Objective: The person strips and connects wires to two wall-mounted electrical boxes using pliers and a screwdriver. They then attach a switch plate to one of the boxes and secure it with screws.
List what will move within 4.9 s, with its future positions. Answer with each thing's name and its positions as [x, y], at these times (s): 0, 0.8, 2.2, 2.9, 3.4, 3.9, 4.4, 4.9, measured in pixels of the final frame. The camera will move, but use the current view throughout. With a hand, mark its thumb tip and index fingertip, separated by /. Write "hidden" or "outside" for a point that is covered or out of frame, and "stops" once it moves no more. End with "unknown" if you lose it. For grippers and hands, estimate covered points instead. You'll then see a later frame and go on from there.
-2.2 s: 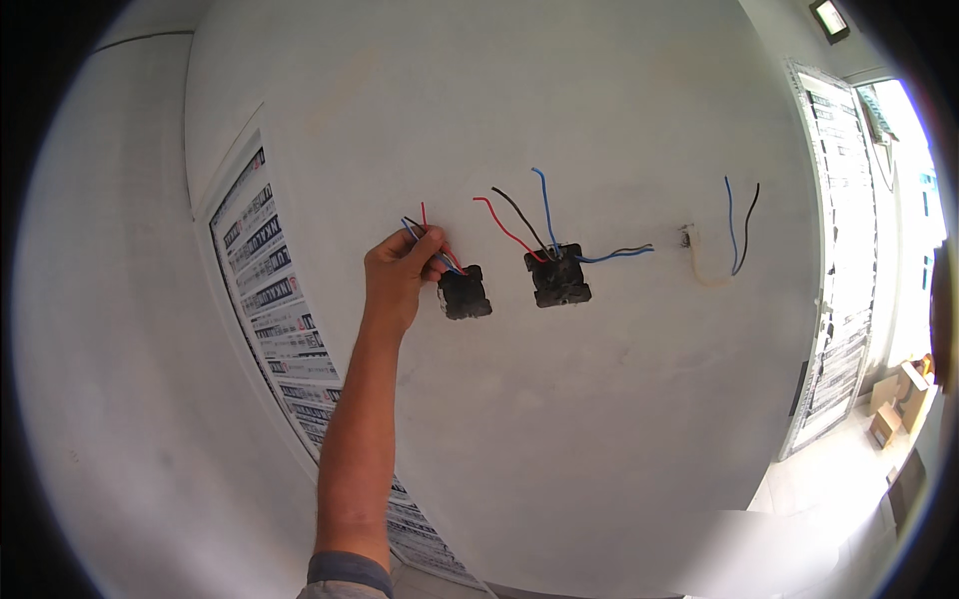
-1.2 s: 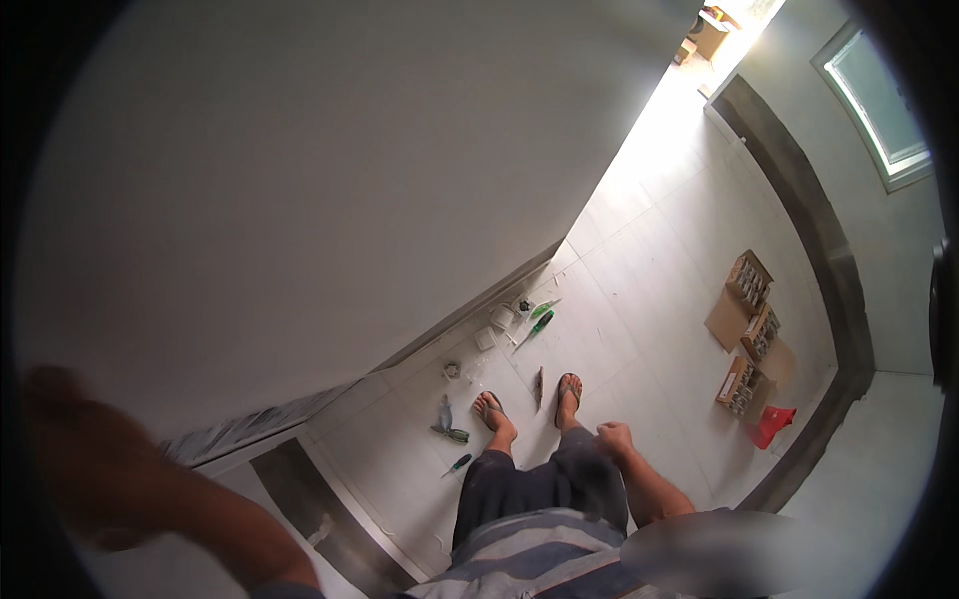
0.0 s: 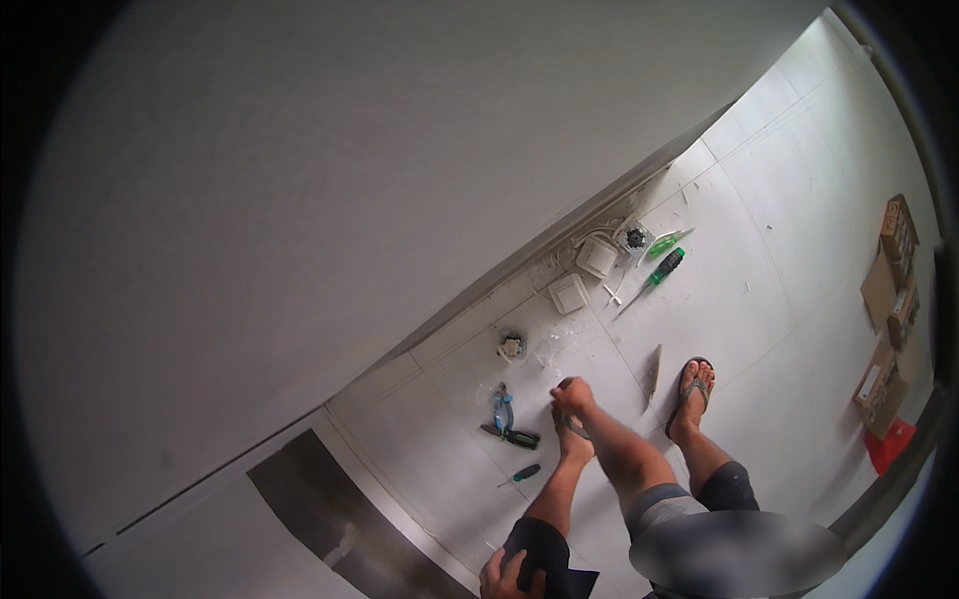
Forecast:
left hand: [545, 572]/[521, 548] [534, 560]/[503, 540] unknown
right hand: [550, 393]/[557, 392] [504, 420]/[501, 418] unknown

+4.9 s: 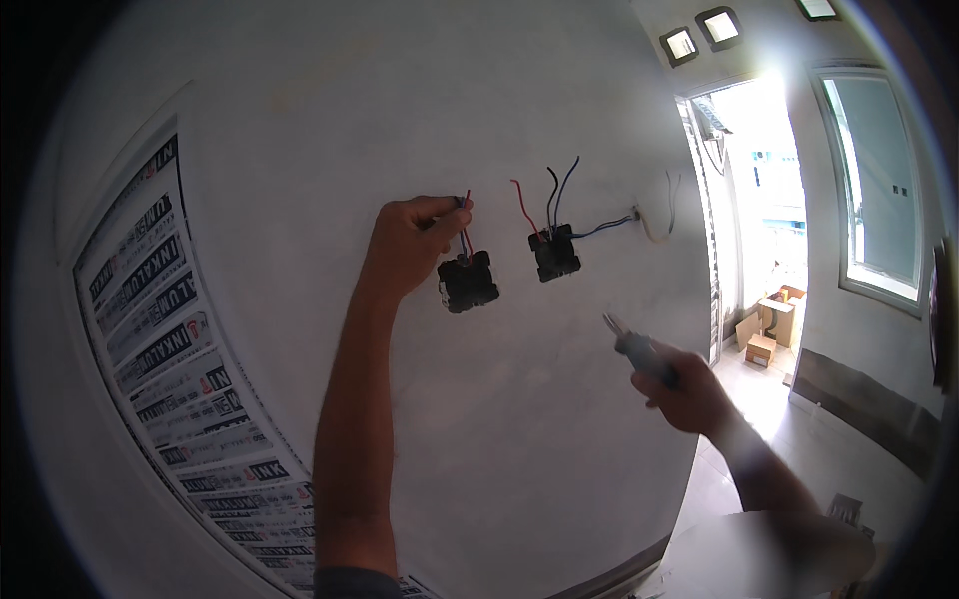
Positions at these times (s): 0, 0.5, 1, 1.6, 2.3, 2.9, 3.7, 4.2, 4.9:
blue-handled cutting pliers: [635, 347] [521, 243] [501, 237] [502, 233] [507, 233] [512, 227] [506, 236] [507, 234] [534, 245]
right hand: [634, 379]/[627, 346] [542, 268]/[534, 231] [527, 258]/[517, 221] [527, 257]/[515, 220] [532, 255]/[541, 231] [550, 250]/[544, 223] [535, 258]/[539, 246] [543, 256]/[547, 244] [547, 274]/[559, 276]

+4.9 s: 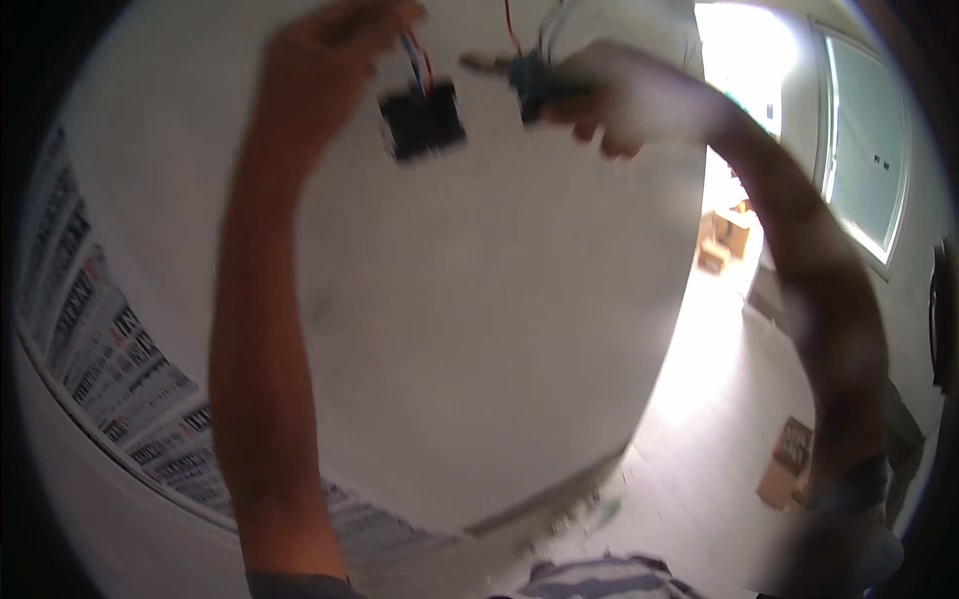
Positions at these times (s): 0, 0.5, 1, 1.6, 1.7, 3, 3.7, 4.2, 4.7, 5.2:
blue-handled cutting pliers: [530, 75] [701, 378] [695, 425] [688, 408] [689, 408] [622, 67] [574, 43] stops
bunch of red, blue and black wires: [418, 60] [435, 56] [457, 53] stops
left hand: [417, 25]/[418, 29] [540, 524]/[539, 535] [539, 445]/[531, 445] [552, 50]/[527, 30] [556, 45]/[532, 26] outside/[540, 6] outside/[542, 4] [547, 1]/[532, 9] [549, 5]/[525, 14] [556, 9]/[538, 10]
right hand: [550, 112]/[561, 120] [698, 397]/[693, 393] [696, 439]/[687, 434] [690, 424]/[679, 421] [690, 425]/[679, 423] [663, 92]/[638, 55] [624, 61]/[595, 34] [609, 47]/[601, 32] [615, 52]/[595, 30] [629, 54]/[599, 39]

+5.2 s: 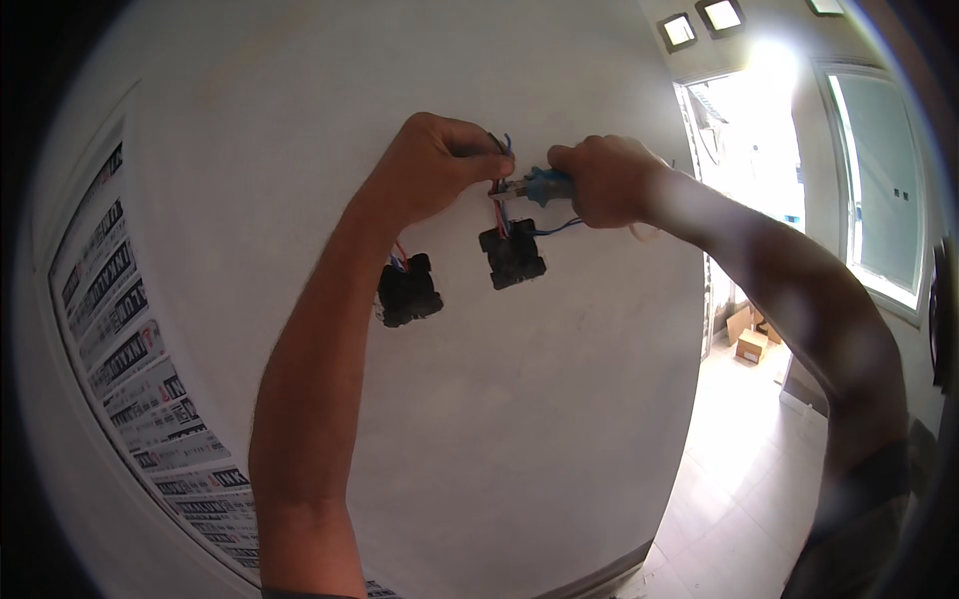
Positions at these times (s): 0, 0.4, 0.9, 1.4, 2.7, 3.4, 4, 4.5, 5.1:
blue-handled cutting pliers: [541, 186] [541, 191] [550, 187] [551, 188] [535, 190] [537, 189] [748, 420] outside hidden
bunch of red, blue and black wires: [501, 187] [497, 189] [498, 188] [500, 187] [500, 186] [501, 188] hidden hidden [480, 226]
left hand: [512, 168]/[500, 168] [509, 163]/[496, 168] [507, 160]/[495, 166] [510, 162]/[498, 166] [511, 157]/[498, 164] [509, 155]/[497, 160] [533, 527]/[527, 511] outside [475, 303]/[448, 289]
right hand: [598, 192]/[572, 178] [592, 205]/[576, 185] [599, 194]/[580, 182] [591, 191]/[582, 171] [573, 198]/[569, 185] [590, 200]/[570, 186] [731, 440]/[722, 406] outside [707, 585]/[714, 595]

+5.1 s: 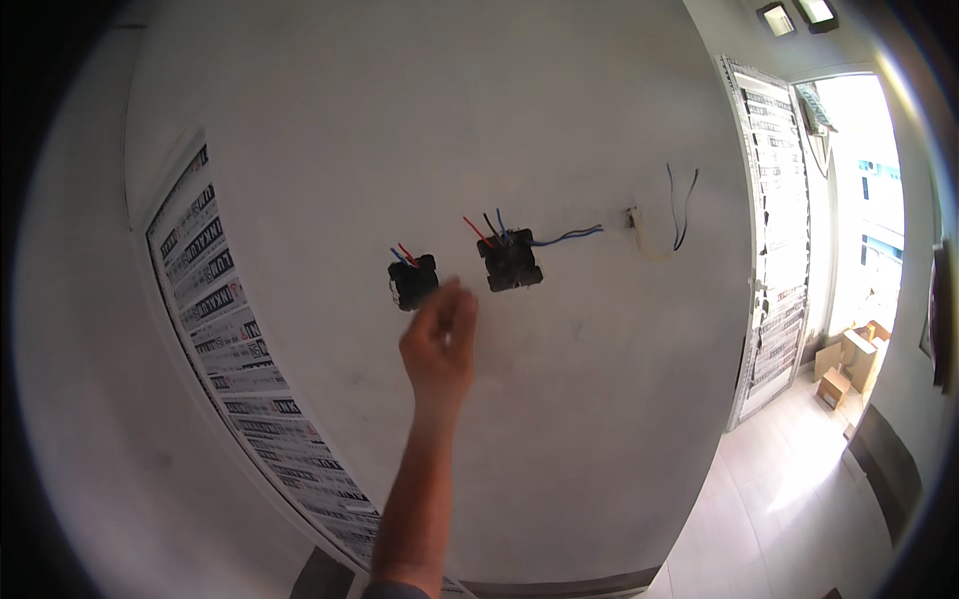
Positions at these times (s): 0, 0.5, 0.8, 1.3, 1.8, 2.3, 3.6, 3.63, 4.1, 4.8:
blue-handled cutting pliers: hidden hidden hidden [679, 468] [584, 290] [568, 266] [563, 251] stops
bunch of red, blue and black wires: [489, 228] [498, 237] [503, 237] [508, 236] [531, 232] [538, 231] [530, 226] stops
left hand: [471, 300]/[456, 283] [513, 250]/[509, 242] [511, 247]/[512, 248] [518, 246]/[512, 239] [521, 241]/[521, 234] [525, 241]/[529, 237] [520, 234]/[526, 236] stops
right hand: outside outside outside [668, 491]/[668, 468] [583, 326]/[596, 295] [569, 298]/[585, 270] [585, 287]/[585, 242] [585, 286]/[584, 241] [583, 285]/[589, 262] [576, 280]/[581, 249]

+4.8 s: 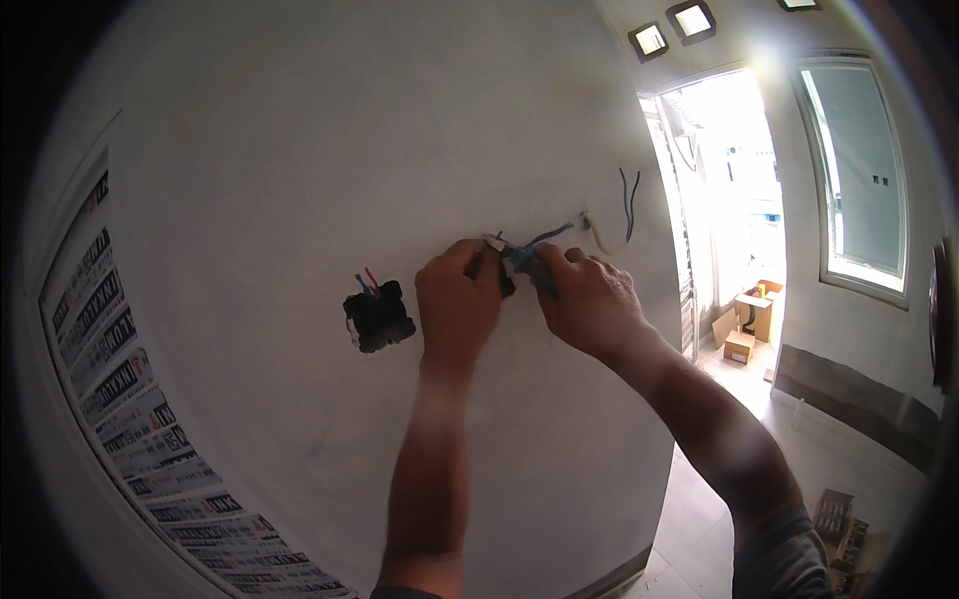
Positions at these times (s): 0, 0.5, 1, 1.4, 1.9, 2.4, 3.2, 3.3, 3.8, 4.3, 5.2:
blue-handled cutting pliers: [523, 261] [522, 261] [524, 263] [524, 258] [532, 253] [534, 250] [579, 284] [571, 292] [530, 259] [541, 272] [555, 268]
bunch of red, blue and black wires: [494, 238] [498, 238] [498, 243] [496, 239] [501, 243] [501, 243] [489, 249] [480, 238] [476, 237] [471, 251] [495, 244]
left hand: [491, 250]/[491, 256] [495, 249]/[495, 257] [493, 252]/[492, 263] [500, 255]/[494, 260] [519, 264]/[491, 273] [534, 267]/[490, 268] [487, 255]/[480, 249] [480, 243]/[472, 247] [475, 242]/[468, 252] [461, 254]/[462, 253] [484, 256]/[484, 248]
right hand: [547, 286]/[546, 256] [550, 288]/[550, 265] [560, 285]/[557, 276] [549, 275]/[554, 261] [550, 274]/[568, 279] [550, 268]/[572, 279] [575, 313]/[580, 328] [570, 322]/[579, 335] [539, 284]/[553, 293] [551, 299]/[572, 309] [562, 295]/[586, 312]

